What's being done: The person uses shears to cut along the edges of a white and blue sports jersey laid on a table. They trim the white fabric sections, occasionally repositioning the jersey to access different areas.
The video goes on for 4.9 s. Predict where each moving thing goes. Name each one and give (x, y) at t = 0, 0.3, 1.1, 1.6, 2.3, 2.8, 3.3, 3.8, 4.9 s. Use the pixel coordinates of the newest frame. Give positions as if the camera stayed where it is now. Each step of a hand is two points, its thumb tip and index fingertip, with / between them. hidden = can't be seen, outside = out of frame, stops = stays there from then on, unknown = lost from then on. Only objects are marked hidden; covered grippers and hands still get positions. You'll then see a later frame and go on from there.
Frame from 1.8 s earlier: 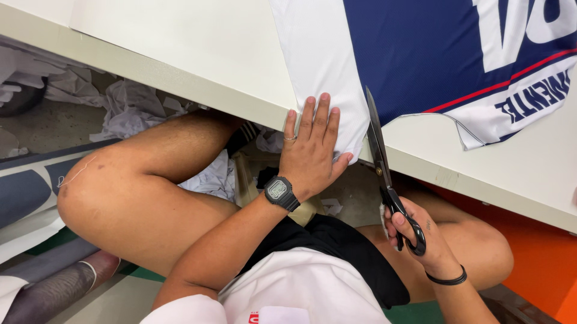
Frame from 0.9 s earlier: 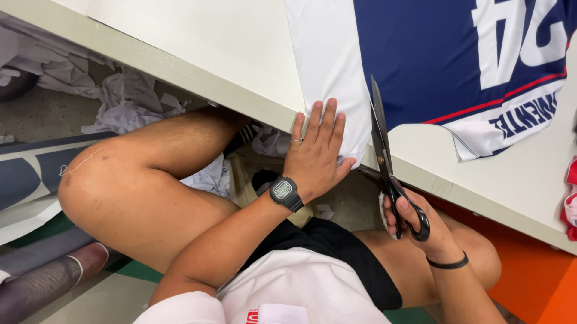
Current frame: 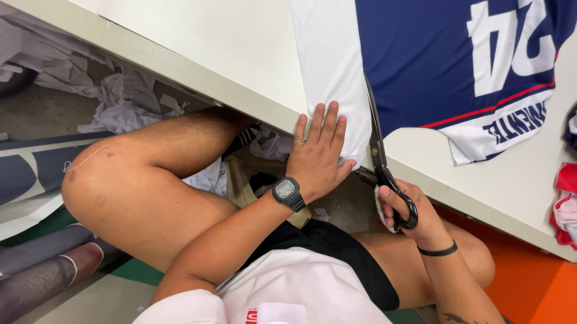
black-handled shears: (380, 158) (378, 151) (377, 132) (379, 118) (381, 107) (377, 87) (375, 83) (371, 66) (367, 42)
left hand: (355, 163)/(341, 118) (352, 119)/(334, 70) (346, 109)/(326, 59) (346, 108)/(327, 59) (348, 108)/(326, 57) (348, 108)/(327, 59) (349, 107)/(326, 58) (348, 106)/(325, 56) (321, 23)/outside
right hand: (384, 185)/(387, 204) (393, 179)/(378, 194) (387, 155)/(381, 173) (399, 139)/(380, 159) (400, 129)/(384, 152) (393, 103)/(378, 131) (391, 99)/(378, 126) (387, 80)/(375, 111) (376, 54)/(368, 91)

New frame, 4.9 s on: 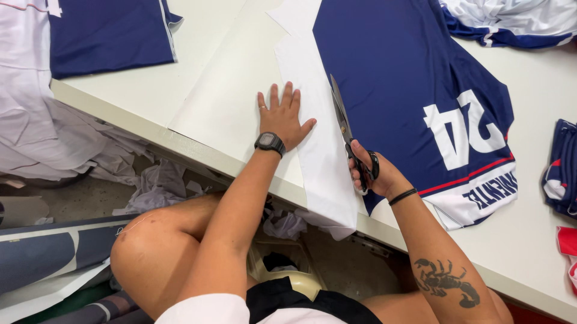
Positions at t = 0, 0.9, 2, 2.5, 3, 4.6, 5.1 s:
black-handled shears: (347, 131) (341, 118) (335, 96) (330, 83) (328, 72) (387, 138) (483, 198)
navy number 24 jersey panel: (410, 101) (410, 101) (410, 101) (410, 101) (410, 101) (409, 94) (443, 134)
white fabric strip: (317, 112) (317, 112) (317, 112) (317, 112) (317, 112) (317, 112) (325, 155)
left hand: (313, 120)/(296, 89) (312, 118)/(293, 88) (312, 118)/(293, 87) (313, 118)/(293, 87) (313, 117)/(293, 86) (316, 116)/(303, 87) (339, 205)/(332, 180)
right hand: (354, 139)/(353, 165) (342, 128)/(350, 150) (340, 96)/(342, 124) (333, 86)/(339, 110) (334, 70)/(336, 96) (379, 169)/(403, 161) (473, 231)/(489, 217)

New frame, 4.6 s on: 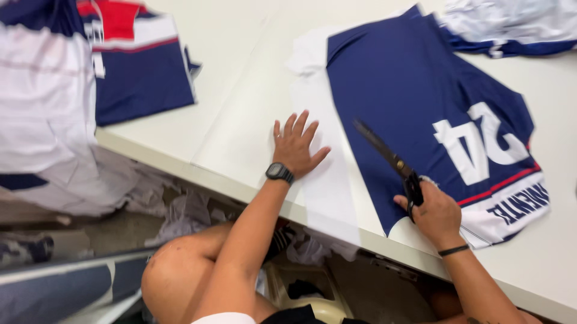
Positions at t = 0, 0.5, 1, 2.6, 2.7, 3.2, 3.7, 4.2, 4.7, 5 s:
black-handled shears: (401, 167) (518, 225) hidden (417, 283) (416, 282) (419, 282) (420, 282) (414, 281) stops
navy number 24 jersey panel: (422, 121) (471, 159) hidden (432, 214) stops
white fabric strip: (323, 140) (351, 190) (364, 221) (356, 213) stops
left hand: (329, 150)/(315, 124) (357, 236)/(348, 211) (358, 221)/(350, 199) (356, 223)/(341, 197) stops
right hand: (395, 199)/(421, 189) (511, 261)/(528, 245) unknown

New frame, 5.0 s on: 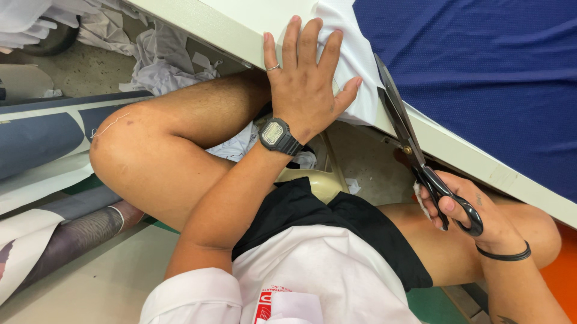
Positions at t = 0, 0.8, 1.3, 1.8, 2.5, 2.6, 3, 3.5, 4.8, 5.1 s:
black-handled shears: (416, 155) (415, 153) (412, 153) (411, 152) (400, 134) (399, 130) (395, 128) (394, 127) (382, 95) (376, 72)
white fabric strip: (355, 61) (353, 58) (351, 57) (349, 57) (347, 53) (347, 53) (347, 52) (346, 50) (337, 34) (333, 27)
left hand: (357, 79)/(336, 31) (356, 78)/(331, 37) (354, 77)/(329, 37) (352, 77)/(325, 40) (352, 77)/(324, 39) (352, 77)/(324, 40) (352, 76)/(323, 39) (352, 75)/(323, 40) (349, 72)/(320, 38) (348, 71)/(318, 36)
right hand: (445, 201)/(424, 197) (444, 198)/(428, 198) (437, 196)/(426, 199) (432, 195)/(425, 198) (430, 172)/(413, 178) (429, 169)/(412, 175) (418, 166)/(408, 175) (406, 164)/(413, 179) (406, 131)/(394, 147) (402, 105)/(388, 125)

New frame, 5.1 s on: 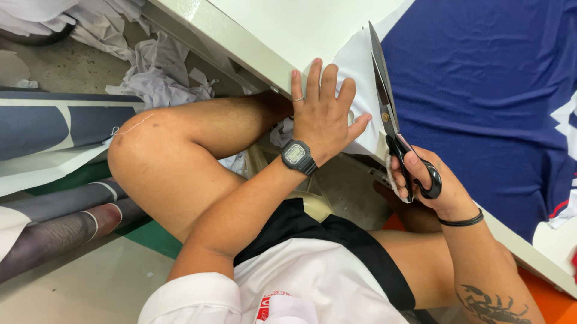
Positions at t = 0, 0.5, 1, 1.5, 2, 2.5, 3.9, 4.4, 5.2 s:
black-handled shears: (390, 121) (399, 128) (494, 176) (482, 172) (524, 94) hidden (401, 210) stops
navy number 24 jersey panel: (496, 99) (496, 99) (496, 99) (571, 117) (529, 61) (567, 4) (555, 21) (515, 28) (519, 87)
white fabric strip: (361, 79) (366, 105) (402, 170) hidden hidden hidden hidden hidden hidden
left hand: (367, 116)/(347, 83) (360, 98)/(351, 89) (389, 182)/(386, 175) (379, 110)/(389, 70) (443, 14)/outside outside (390, 124)/(395, 91) outside (383, 119)/(392, 103)
right hand: (411, 153)/(393, 167) (425, 159)/(405, 172) (489, 240)/(459, 221) (460, 209)/(489, 207) (498, 128)/(525, 127) (513, 110)/(544, 108) (409, 258)/(392, 241) unknown

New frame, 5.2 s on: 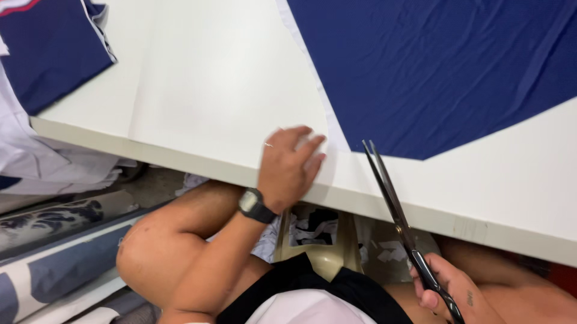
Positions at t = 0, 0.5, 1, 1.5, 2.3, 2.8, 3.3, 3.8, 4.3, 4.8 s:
black-handled shears: (405, 234) (398, 234) (390, 224) (391, 223) (377, 204) (375, 198) (371, 184) (369, 184) (365, 161) (365, 156)
left hand: (322, 154)/(323, 136) (341, 179)/(337, 152) (342, 179)/(337, 151) (344, 178)/(337, 149) stops
right hand: (429, 296)/(416, 271) (411, 288)/(406, 282) (396, 275)/(399, 271) (393, 268)/(404, 278) (383, 246)/(387, 253) (385, 237)/(386, 249) (378, 219)/(381, 234) (377, 216)/(384, 234) (381, 191)/(379, 210) (380, 185)/(381, 204)

